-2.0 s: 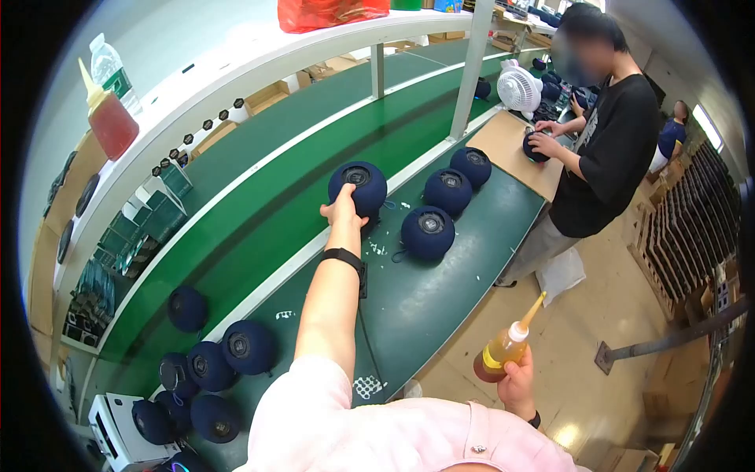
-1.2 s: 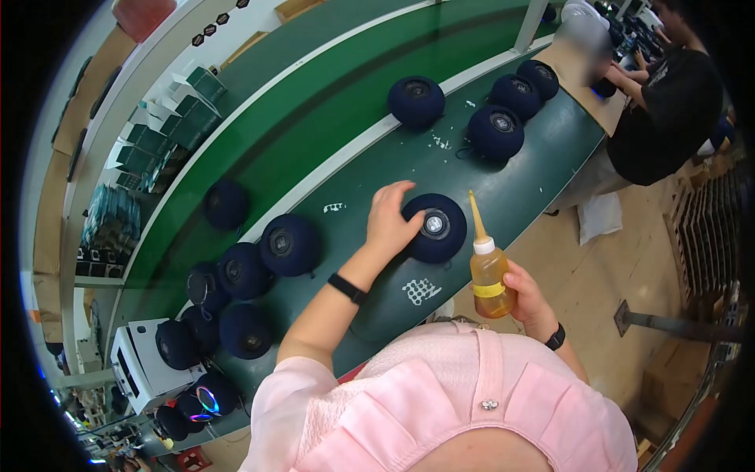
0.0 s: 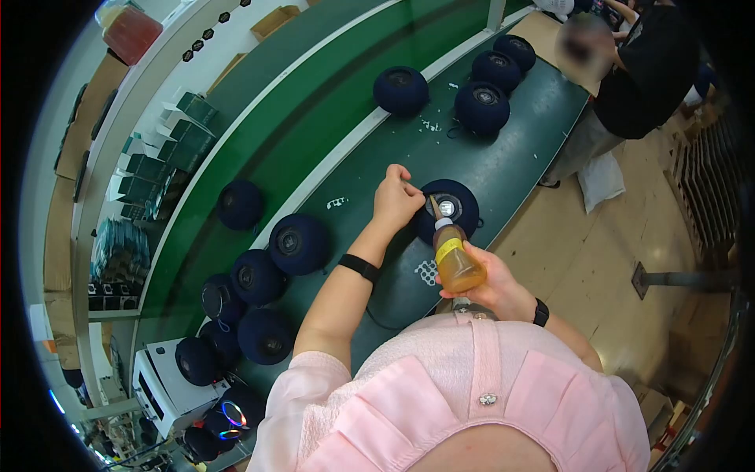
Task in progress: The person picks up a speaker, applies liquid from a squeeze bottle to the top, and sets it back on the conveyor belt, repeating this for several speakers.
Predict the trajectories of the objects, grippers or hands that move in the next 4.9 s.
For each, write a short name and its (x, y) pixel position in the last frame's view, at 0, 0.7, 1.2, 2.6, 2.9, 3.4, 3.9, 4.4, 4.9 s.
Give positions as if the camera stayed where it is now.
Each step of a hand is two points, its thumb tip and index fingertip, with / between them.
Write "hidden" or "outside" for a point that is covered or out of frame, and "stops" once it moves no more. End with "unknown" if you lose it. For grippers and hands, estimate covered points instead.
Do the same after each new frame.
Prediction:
squeeze bottle of amber liquid with yellow label: (455, 257) (456, 262) (462, 257) (455, 255) (456, 257) (453, 249) (460, 247) stops
left hand: (417, 196)/(405, 179) (418, 196)/(406, 180) (421, 199)/(407, 185) (447, 177)/(458, 160) (424, 176)/(422, 154) (423, 177)/(421, 155) (420, 178)/(415, 157) (434, 171)/(436, 157) (435, 171)/(443, 153)
right hand: (466, 242)/(442, 253) (469, 245)/(444, 257) (475, 240)/(448, 252) (468, 237)/(446, 249) (467, 240)/(444, 254) (466, 231)/(442, 244) (473, 228)/(449, 241) (469, 223)/(447, 234) (470, 223)/(446, 235)

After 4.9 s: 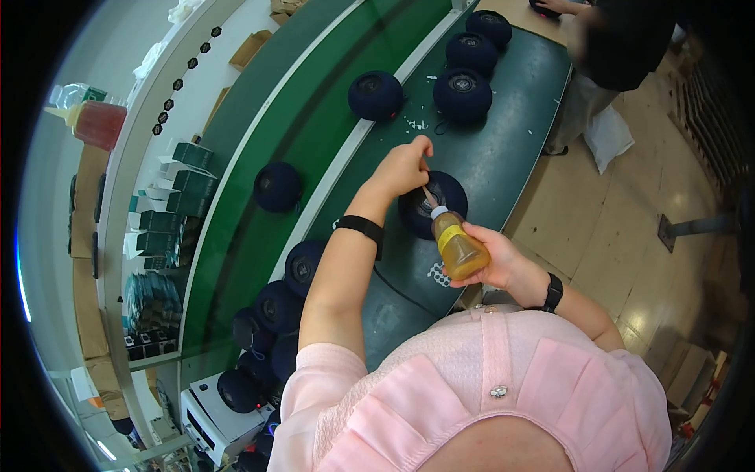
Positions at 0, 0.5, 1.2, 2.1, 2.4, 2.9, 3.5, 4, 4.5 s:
squeeze bottle of amber liquid with yellow label: (458, 244) (452, 248) (451, 253) (451, 253) (450, 254) (449, 255) (452, 258) (459, 262) (464, 258)
left hand: (423, 175)/(427, 156) (411, 180)/(408, 159) (407, 182)/(401, 160) (423, 188)/(433, 172) (411, 182)/(409, 160) (408, 189)/(401, 169) (406, 188)/(399, 169) (406, 191)/(393, 174) (410, 187)/(393, 172)

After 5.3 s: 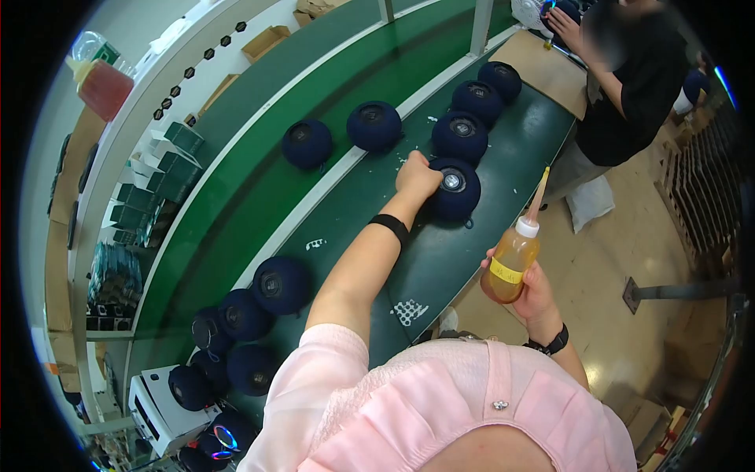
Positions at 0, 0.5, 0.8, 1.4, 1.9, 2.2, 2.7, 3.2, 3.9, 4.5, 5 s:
squeeze bottle of amber liquid with yellow label: (511, 261) (566, 273) (596, 269) (515, 274) (460, 303) (457, 311) (429, 325) (417, 323) (417, 325) (427, 323) (428, 321)
round navy blue speaker: (307, 143) (307, 143) (313, 136) (339, 175) (389, 276) (388, 282) (392, 285) (391, 285) (401, 277) (402, 278) (396, 285)
left hand: (431, 179)/(421, 166) (356, 133)/(347, 129) (308, 141)/(297, 158) (331, 180)/(309, 181) (371, 280)/(359, 261) (377, 263)/(378, 251) (365, 266)/(352, 250) (367, 264)/(353, 252) (370, 265)/(353, 256) (374, 270)/(356, 264) (378, 246)/(375, 237)
right hand: (529, 273)/(503, 240) (578, 299)/(562, 244) (603, 291)/(597, 243) (525, 294)/(510, 249) (475, 294)/(445, 289) (474, 295)/(442, 302) (439, 312)/(418, 323) (426, 311)/(406, 320) (428, 313)/(405, 324) (439, 311)/(415, 320) (441, 309)/(417, 316)

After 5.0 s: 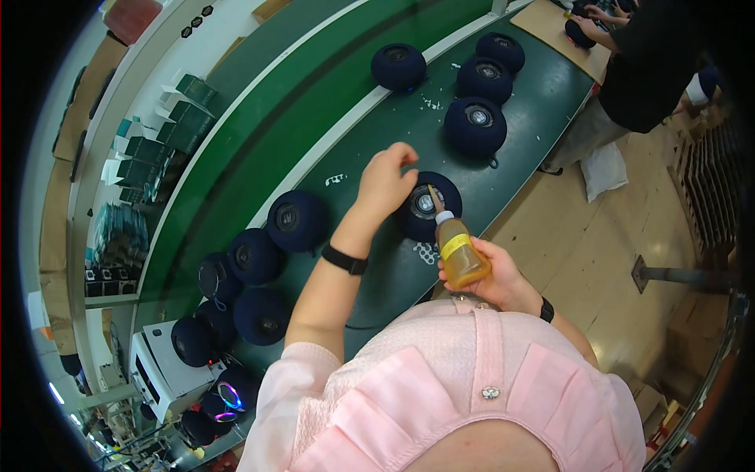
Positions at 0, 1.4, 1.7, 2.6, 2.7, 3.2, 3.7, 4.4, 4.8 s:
squeeze bottle of amber liquid with yellow label: (459, 250) (449, 249) (447, 249) (454, 251) (454, 248) (448, 239) (444, 242) (437, 242) (445, 241)
round navy blue speaker: (428, 206) (434, 198) (438, 194) (437, 193) (434, 193) (430, 193) (430, 193) (434, 189) (431, 187)
left hand: (408, 169)/(406, 159) (404, 186)/(393, 169) (407, 189)/(393, 174) (407, 190)/(389, 177) (408, 196)/(390, 183) (410, 180)/(413, 161) (396, 179)/(387, 165) (400, 182)/(387, 167) (405, 184)/(388, 171)
right hand: (474, 237)/(447, 246) (463, 235)/(435, 246) (459, 236)/(433, 246) (468, 239)/(440, 248) (468, 234)/(441, 243) (462, 222)/(437, 232) (457, 227)/(433, 236) (451, 226)/(426, 234) (460, 228)/(436, 235)

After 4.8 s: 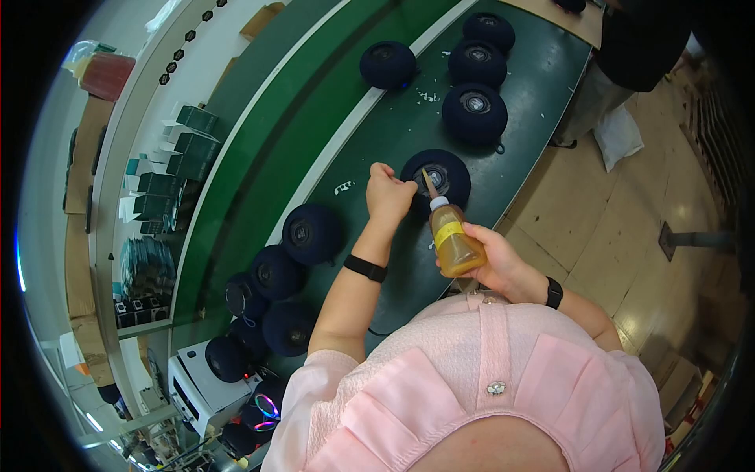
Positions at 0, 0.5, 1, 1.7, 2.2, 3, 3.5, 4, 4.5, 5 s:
squeeze bottle of amber liquid with yellow label: (454, 238) (451, 233) (449, 230) (452, 234) (453, 242) (486, 204) (519, 178) (558, 189) (523, 189) (479, 236)
round navy blue speaker: (435, 184) (431, 184) (436, 186) (440, 185) (440, 186) (440, 176) (450, 118) (451, 108) stops
round navy blue speaker: (388, 65) (388, 65) (388, 65) (388, 65) (388, 65) (388, 65) (388, 65) (383, 62) (384, 140) (402, 182)
left hand: (408, 185)/(390, 174) (411, 168)/(401, 154) (404, 170)/(393, 154) (407, 176)/(392, 164) (400, 176)/(387, 167) (436, 203)/(405, 197) (434, 133)/(412, 123) (387, 61)/(370, 85) (391, 146)/(369, 166) (383, 177)/(369, 163)
right hand: (467, 223)/(446, 232) (463, 215)/(442, 226) (462, 212)/(438, 223) (463, 215)/(440, 226) (465, 226)/(447, 235) (486, 223)/(487, 179) (523, 191)/(521, 157) (562, 198)/(564, 172) (532, 199)/(523, 170) (492, 227)/(466, 220)

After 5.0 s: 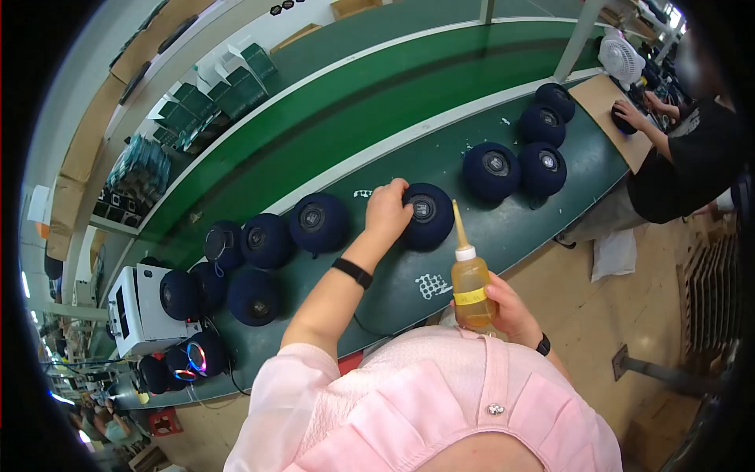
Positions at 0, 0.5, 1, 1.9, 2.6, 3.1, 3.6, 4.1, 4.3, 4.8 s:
squeeze bottle of amber liquid with yellow label: (472, 288) (446, 287) (429, 282) (429, 288) (435, 288) (439, 292) (435, 290) (443, 289) stops
round navy blue speaker: (425, 215) (420, 229) (419, 236) (422, 236) (422, 241) (424, 244) (436, 239) stops
left hand: (410, 203)/(404, 184) (389, 218)/(380, 198) (392, 221)/(382, 204) (396, 222)/(385, 206) (413, 216)/(411, 199) (413, 214)/(417, 197) (408, 223)/(400, 208) (409, 222)/(397, 206) (409, 225)/(396, 210) (423, 219)/(434, 208)
right hand: (487, 285)/(465, 271) (456, 274)/(437, 281) (441, 266)/(418, 275) (443, 272)/(421, 281) (448, 272)/(428, 280) (454, 276)/(433, 285) (448, 276)/(427, 281) (458, 274)/(433, 281) stops

